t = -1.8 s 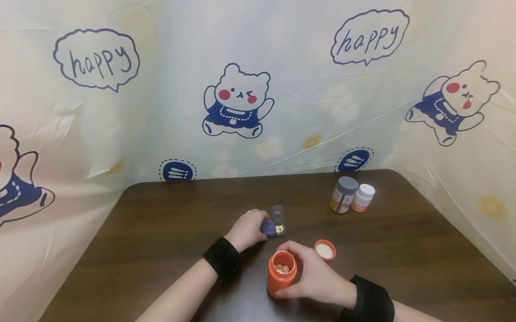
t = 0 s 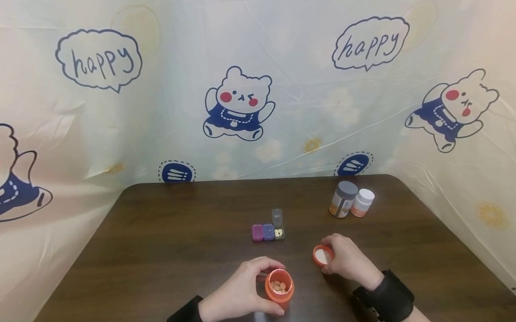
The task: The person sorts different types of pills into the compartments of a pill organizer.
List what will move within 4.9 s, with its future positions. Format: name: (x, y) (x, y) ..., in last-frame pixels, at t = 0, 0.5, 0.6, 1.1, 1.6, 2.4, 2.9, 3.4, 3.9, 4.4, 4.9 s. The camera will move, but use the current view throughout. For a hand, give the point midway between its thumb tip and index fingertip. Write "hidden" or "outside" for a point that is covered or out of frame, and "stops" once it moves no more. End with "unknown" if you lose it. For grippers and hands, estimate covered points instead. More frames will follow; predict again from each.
orange bottle cap: (323, 256) (318, 246) (315, 245) (301, 263) (282, 275) (280, 279) stops
right hand: (321, 259) (313, 249) (309, 248) (293, 268) (276, 277) (265, 280) (284, 281) (280, 273) (262, 279) (282, 279) (265, 270)

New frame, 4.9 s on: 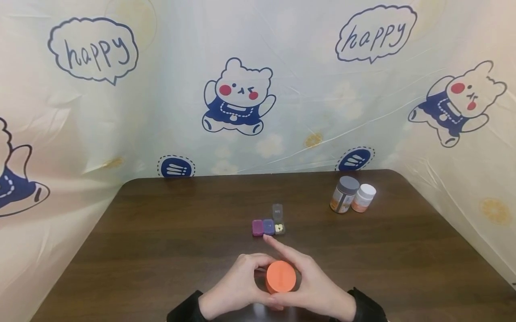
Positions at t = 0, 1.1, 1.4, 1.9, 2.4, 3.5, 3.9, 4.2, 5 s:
orange pill bottle: (279, 292) (280, 296) (279, 296) (279, 295) (280, 296) (305, 247) (318, 204) (319, 201) (321, 199)
orange bottle cap: (281, 276) (281, 276) (281, 276) (280, 275) (281, 276) (310, 226) (324, 188) stops
left hand: (285, 290) (285, 289) (286, 289) (285, 290) (286, 288) (263, 234) stops
right hand: (266, 267) (281, 276) (280, 278) (279, 276) (279, 275) (311, 225) (325, 187) (324, 184) (318, 183)

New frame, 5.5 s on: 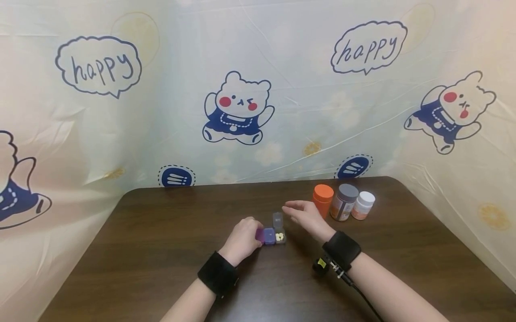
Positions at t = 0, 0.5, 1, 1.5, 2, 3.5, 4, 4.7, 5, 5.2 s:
right hand: (283, 207) (273, 214) (271, 234) (276, 247) (276, 249) (267, 240) (266, 239) (267, 237) (265, 233) (264, 227)

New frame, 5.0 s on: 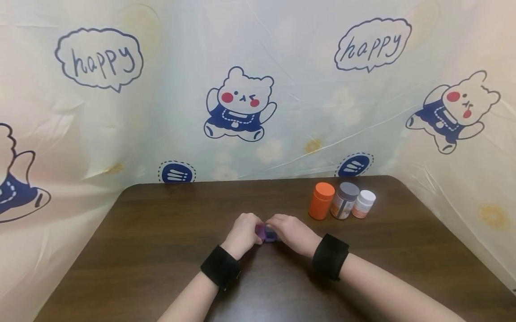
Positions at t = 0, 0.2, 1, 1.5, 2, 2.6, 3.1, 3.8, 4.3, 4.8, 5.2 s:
gray pill bottle: (343, 205) (343, 205) (343, 205) (343, 205) (343, 205) (342, 206) (342, 206) (338, 225) (290, 268) (277, 280) (277, 281)
gray bottle cap with orange inside: (349, 190) (349, 190) (349, 190) (349, 190) (349, 190) (349, 190) (349, 190) (345, 207) (295, 246) (279, 262) (278, 262)
left hand: (262, 238) (261, 238) (261, 237) (261, 236) (261, 237) (257, 236) (260, 239) (265, 253) (276, 264) (285, 273) (284, 275)
right hand: (265, 231) (265, 224) (265, 214) (265, 216) (282, 204) (346, 187) (348, 188) (341, 205) (289, 249) (272, 265) (271, 263)

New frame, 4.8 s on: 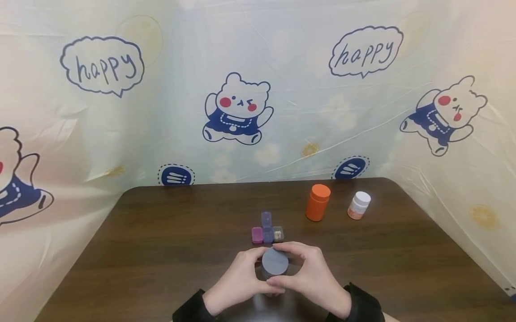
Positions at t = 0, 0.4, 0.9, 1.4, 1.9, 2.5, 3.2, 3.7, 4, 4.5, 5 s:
right hand: (268, 264) (267, 262) (269, 261) (270, 261) (277, 264) (261, 261) (273, 260) (269, 263) (260, 263) (267, 258) (279, 259)

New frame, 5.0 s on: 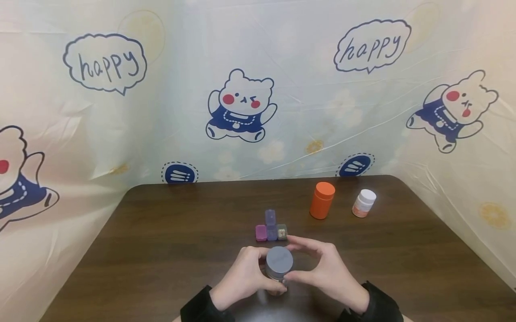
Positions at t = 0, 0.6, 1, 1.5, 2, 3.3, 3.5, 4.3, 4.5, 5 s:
gray pill bottle: (277, 277) (277, 279) (277, 278) (277, 278) (278, 278) (278, 270) (279, 270) (279, 270) (279, 270) (279, 263)
gray bottle cap with orange inside: (279, 259) (280, 261) (280, 259) (279, 259) (280, 259) (316, 234) (320, 240) (324, 256) (324, 256) (326, 252)
right hand: (283, 258) (267, 261) (263, 258) (278, 257) (270, 261) (309, 239) (314, 244) (321, 259) (318, 257) (283, 269)

